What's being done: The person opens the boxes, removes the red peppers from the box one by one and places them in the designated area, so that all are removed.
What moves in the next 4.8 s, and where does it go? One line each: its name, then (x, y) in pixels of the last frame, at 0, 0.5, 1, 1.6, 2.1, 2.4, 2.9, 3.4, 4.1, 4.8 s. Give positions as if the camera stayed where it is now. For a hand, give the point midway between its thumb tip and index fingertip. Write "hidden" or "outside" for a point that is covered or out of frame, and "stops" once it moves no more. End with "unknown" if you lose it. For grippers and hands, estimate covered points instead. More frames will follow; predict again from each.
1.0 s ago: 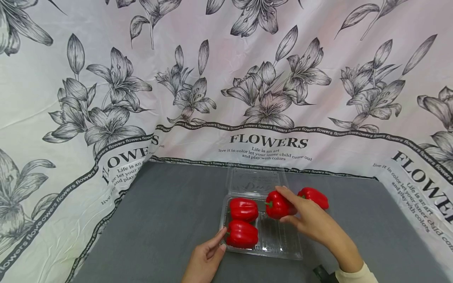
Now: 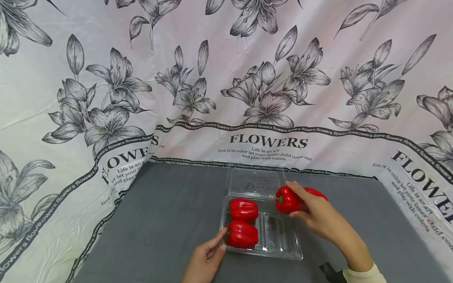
red bell pepper: (290, 200) (296, 197) (305, 194) (313, 192) (322, 190) (327, 189) (332, 190) (337, 191) (343, 193) (346, 195)
right hand: (290, 199) (297, 196) (307, 193) (315, 191) (324, 189) (329, 189) (335, 188) (340, 189) (344, 192) (347, 194)

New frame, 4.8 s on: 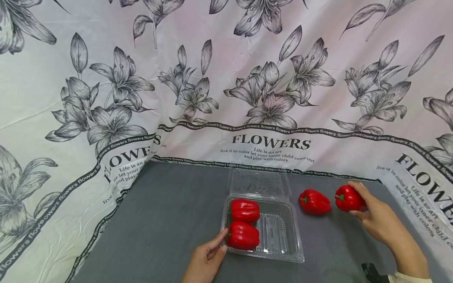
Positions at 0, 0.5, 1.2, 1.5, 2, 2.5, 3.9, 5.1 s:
red bell pepper: (350, 198) (352, 202) (351, 205) (351, 204) (353, 205) stops
right hand: (350, 196) (352, 199) (352, 201) (351, 200) (354, 199) (358, 201) (303, 208) (255, 228)

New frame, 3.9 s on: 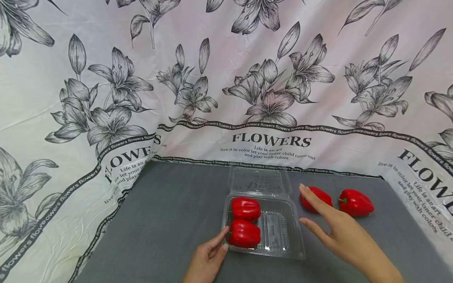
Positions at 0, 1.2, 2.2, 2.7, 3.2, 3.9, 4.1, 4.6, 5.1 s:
right hand: (303, 206) (256, 227) (244, 230) stops

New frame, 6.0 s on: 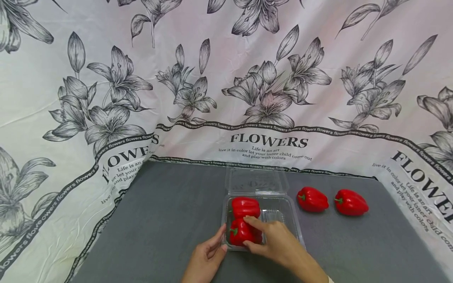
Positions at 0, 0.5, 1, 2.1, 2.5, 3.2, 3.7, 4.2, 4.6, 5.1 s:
red bell pepper: (245, 232) (246, 232) (246, 232) (247, 231) (248, 231) (253, 223) (263, 214) (272, 209) (280, 205) (294, 197)
right hand: (248, 230) (250, 228) (251, 227) (252, 227) (254, 226) (260, 219) (269, 212) (278, 208) (287, 204) (302, 197)

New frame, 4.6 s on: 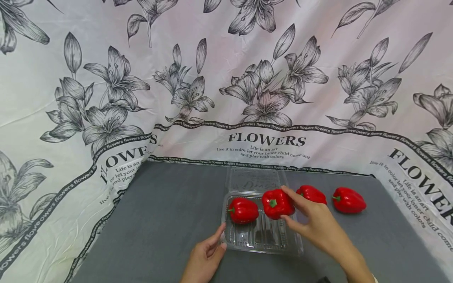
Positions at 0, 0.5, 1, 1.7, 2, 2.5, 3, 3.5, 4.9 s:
red bell pepper: (278, 204) (291, 196) (304, 193) (317, 202) (318, 207) (321, 212) (321, 217) (320, 223) (317, 226)
right hand: (285, 203) (299, 195) (313, 192) (323, 202) (325, 208) (325, 212) (324, 217) (321, 221) (318, 223)

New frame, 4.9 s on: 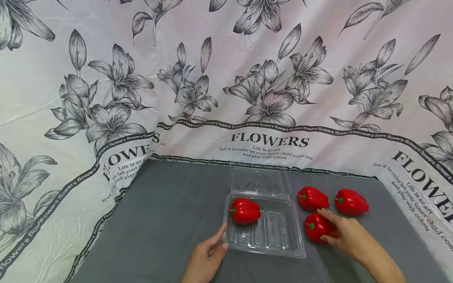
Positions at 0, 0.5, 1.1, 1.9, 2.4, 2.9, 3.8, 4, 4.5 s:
right hand: (321, 224) (321, 225) (319, 224) (305, 211) (297, 208) (289, 207) (269, 207) (264, 208) (258, 210)

